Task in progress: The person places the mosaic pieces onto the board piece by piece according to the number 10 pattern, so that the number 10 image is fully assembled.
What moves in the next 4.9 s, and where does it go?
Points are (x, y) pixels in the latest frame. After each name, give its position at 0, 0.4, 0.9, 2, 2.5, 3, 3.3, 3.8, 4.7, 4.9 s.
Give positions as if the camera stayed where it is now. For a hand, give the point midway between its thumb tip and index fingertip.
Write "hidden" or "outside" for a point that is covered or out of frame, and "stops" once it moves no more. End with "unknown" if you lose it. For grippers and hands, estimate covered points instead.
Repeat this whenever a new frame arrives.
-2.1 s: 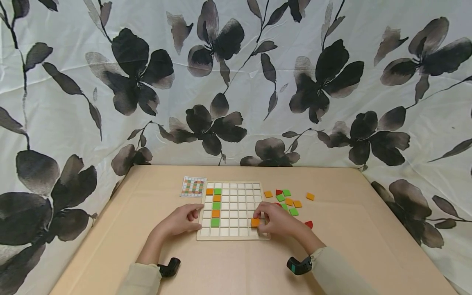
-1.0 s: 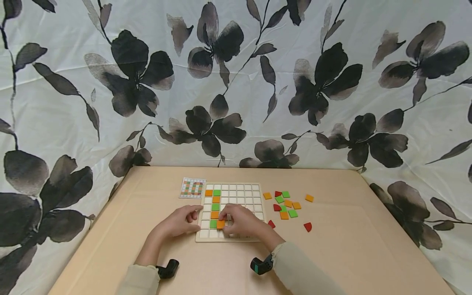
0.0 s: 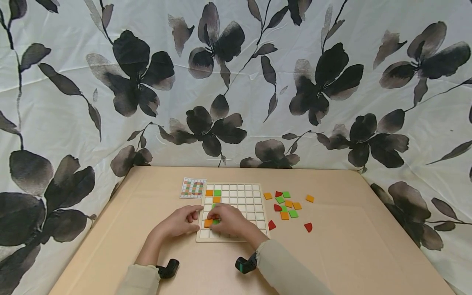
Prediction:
orange square tile: (285, 216) (285, 216) (285, 216) (285, 216) (285, 216) (285, 216) (285, 216) (284, 217) (269, 217) (263, 217)
right hand: (207, 225) (203, 227) (208, 223) (242, 222) (256, 220) (270, 219) (277, 219) (282, 219) (268, 220) (261, 221)

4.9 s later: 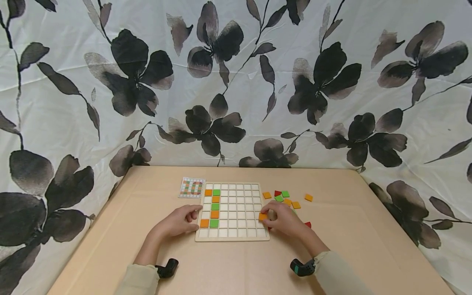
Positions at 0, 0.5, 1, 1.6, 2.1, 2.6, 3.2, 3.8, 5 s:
orange square tile: (263, 216) (249, 216) (233, 219) (223, 223) stops
right hand: (260, 220) (246, 218) (230, 221) (220, 224) (220, 224) (229, 222) (247, 221) (263, 225) (271, 229)

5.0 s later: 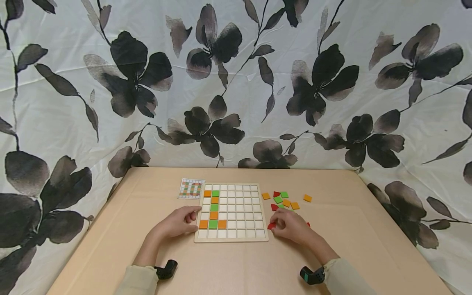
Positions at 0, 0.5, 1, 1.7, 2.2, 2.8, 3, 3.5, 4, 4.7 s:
red quarter-circle tile: (271, 225) hidden hidden (291, 226) (282, 225) (277, 226) (276, 226) (270, 222) (255, 211) (239, 199)
right hand: (270, 230) (269, 226) (276, 228) (287, 230) (280, 229) (276, 229) (276, 229) (271, 224) (254, 214) (238, 201)

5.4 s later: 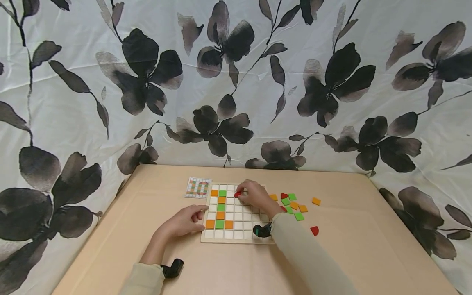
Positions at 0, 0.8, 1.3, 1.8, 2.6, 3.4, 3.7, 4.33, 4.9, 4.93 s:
orange square tile: (274, 197) (274, 197) (274, 197) (274, 197) (274, 197) (263, 196) (253, 196) (246, 195) stops
right hand: (236, 196) (239, 196) (249, 200) (266, 204) (272, 200) (261, 198) (252, 197) (245, 195) (251, 194) (252, 194)

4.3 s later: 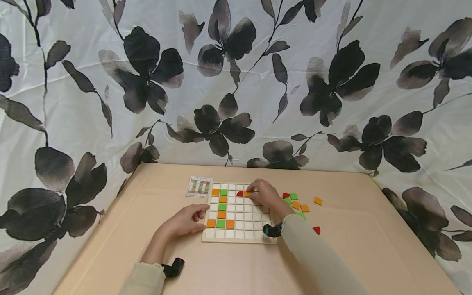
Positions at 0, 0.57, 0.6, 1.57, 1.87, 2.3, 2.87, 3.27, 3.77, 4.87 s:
red quarter-circle tile: (283, 208) (283, 208) (283, 208) (283, 208) (283, 209) (281, 207) (266, 197) (259, 193) stops
right hand: (246, 195) (253, 194) (254, 194) (279, 210) (281, 212) (279, 210) (263, 200) (256, 197) (254, 196) (269, 199)

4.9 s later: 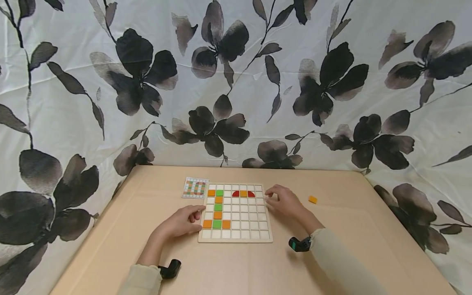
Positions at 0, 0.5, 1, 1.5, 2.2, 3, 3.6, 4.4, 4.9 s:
green square tile: hidden (285, 210) (285, 210) (285, 210) (272, 205) (253, 202) stops
right hand: (265, 199) (281, 205) (284, 212) (285, 212) (271, 209) (252, 204) (253, 203) (276, 204) (281, 204)

